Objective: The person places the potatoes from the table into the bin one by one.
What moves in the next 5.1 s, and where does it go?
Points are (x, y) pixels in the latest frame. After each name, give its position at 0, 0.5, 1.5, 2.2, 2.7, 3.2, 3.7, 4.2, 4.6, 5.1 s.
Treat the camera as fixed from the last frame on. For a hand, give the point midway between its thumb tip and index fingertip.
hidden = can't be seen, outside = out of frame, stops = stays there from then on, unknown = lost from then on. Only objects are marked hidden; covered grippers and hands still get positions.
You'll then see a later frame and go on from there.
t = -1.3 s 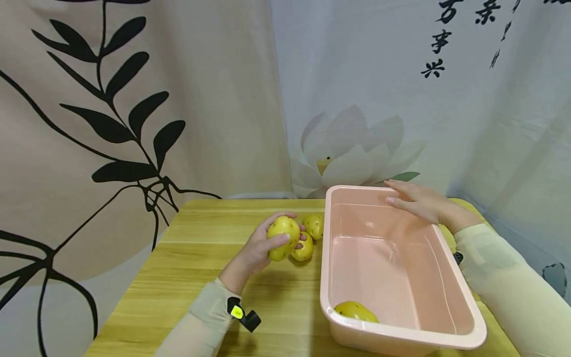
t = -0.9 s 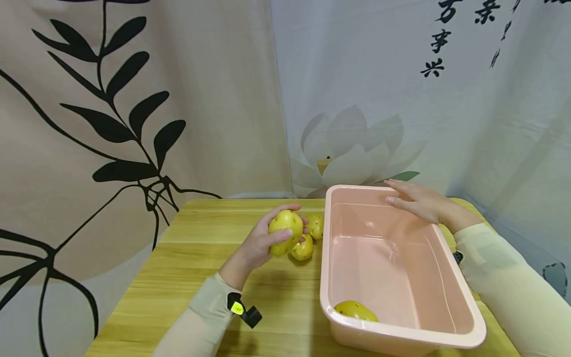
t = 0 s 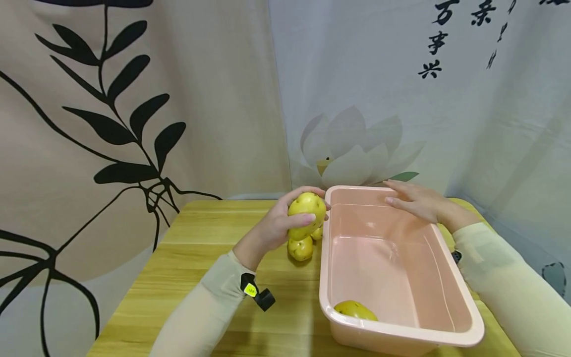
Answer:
yellow potato: (306, 214) (324, 210) (355, 223) (366, 235) (373, 251) (381, 263) (382, 275) (377, 284) (380, 302) (384, 291)
left hand: (315, 206) (334, 203) (368, 219) (381, 236) (386, 259) (394, 273) (395, 285) (389, 293) (388, 291) (390, 289)

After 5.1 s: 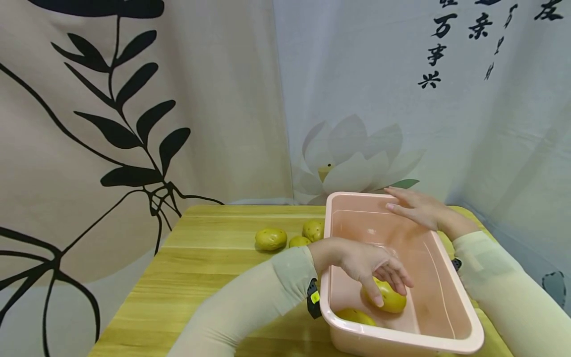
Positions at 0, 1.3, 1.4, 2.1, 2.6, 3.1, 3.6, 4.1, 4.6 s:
left hand: (390, 294) (387, 273) (384, 271) (363, 255) (342, 242) (324, 232) (304, 222) (289, 218) (275, 220)

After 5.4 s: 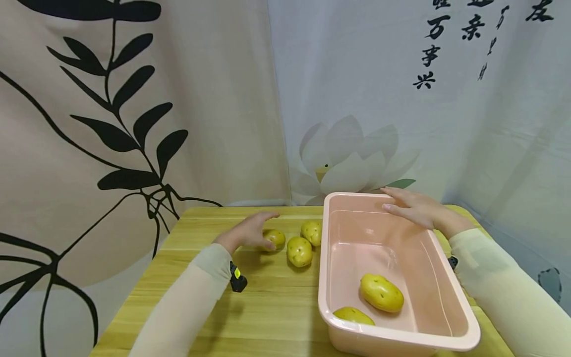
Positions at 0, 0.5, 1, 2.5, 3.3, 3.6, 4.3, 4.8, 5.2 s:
yellow potato: (273, 240) (273, 240) (273, 240) (272, 238) (268, 244) (268, 248) (267, 255) (268, 255) (264, 250)
left hand: (273, 230) (276, 235) (276, 237) (275, 240) (271, 245) (271, 247) (270, 256) (270, 257) (268, 250)

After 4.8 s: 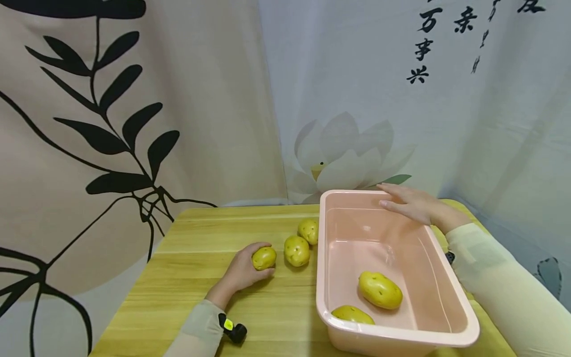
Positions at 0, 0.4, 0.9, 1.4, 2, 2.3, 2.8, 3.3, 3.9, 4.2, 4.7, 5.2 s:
yellow potato: (264, 258) (260, 253) (262, 249) (261, 248) (263, 241) (266, 236) (276, 227) (291, 222) (308, 220) (318, 220) (341, 224) (356, 228)
left hand: (267, 257) (265, 251) (265, 245) (265, 241) (268, 230) (273, 225) (283, 216) (299, 211) (318, 215) (329, 217) (352, 225) (367, 231)

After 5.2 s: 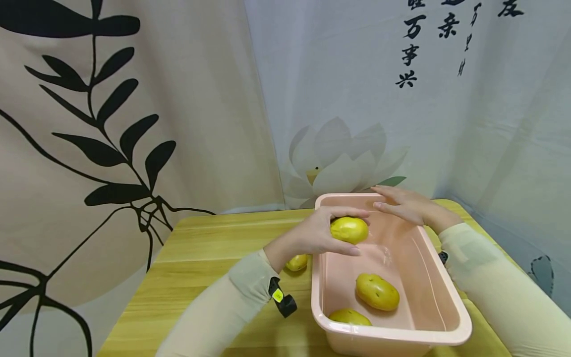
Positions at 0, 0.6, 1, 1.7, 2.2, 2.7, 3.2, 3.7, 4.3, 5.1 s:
yellow potato: (349, 230) (367, 241) (374, 251) (375, 269) (348, 297) stops
left hand: (359, 233) (376, 245) (384, 257) (383, 277) (382, 278) (383, 276) (382, 275) (383, 273) (381, 265) (367, 254)

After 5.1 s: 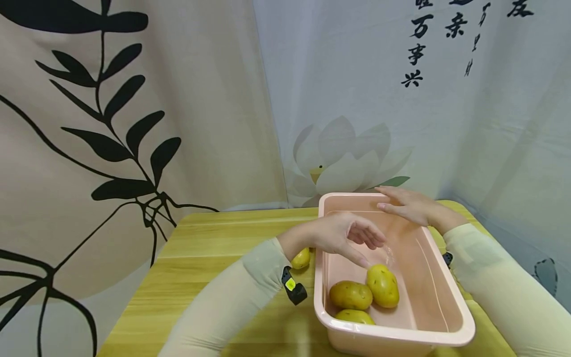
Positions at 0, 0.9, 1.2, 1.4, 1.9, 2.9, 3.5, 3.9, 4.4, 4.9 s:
left hand: (370, 253) (341, 235) (336, 234) (331, 232) (315, 229) (291, 230) (296, 239) (300, 242) stops

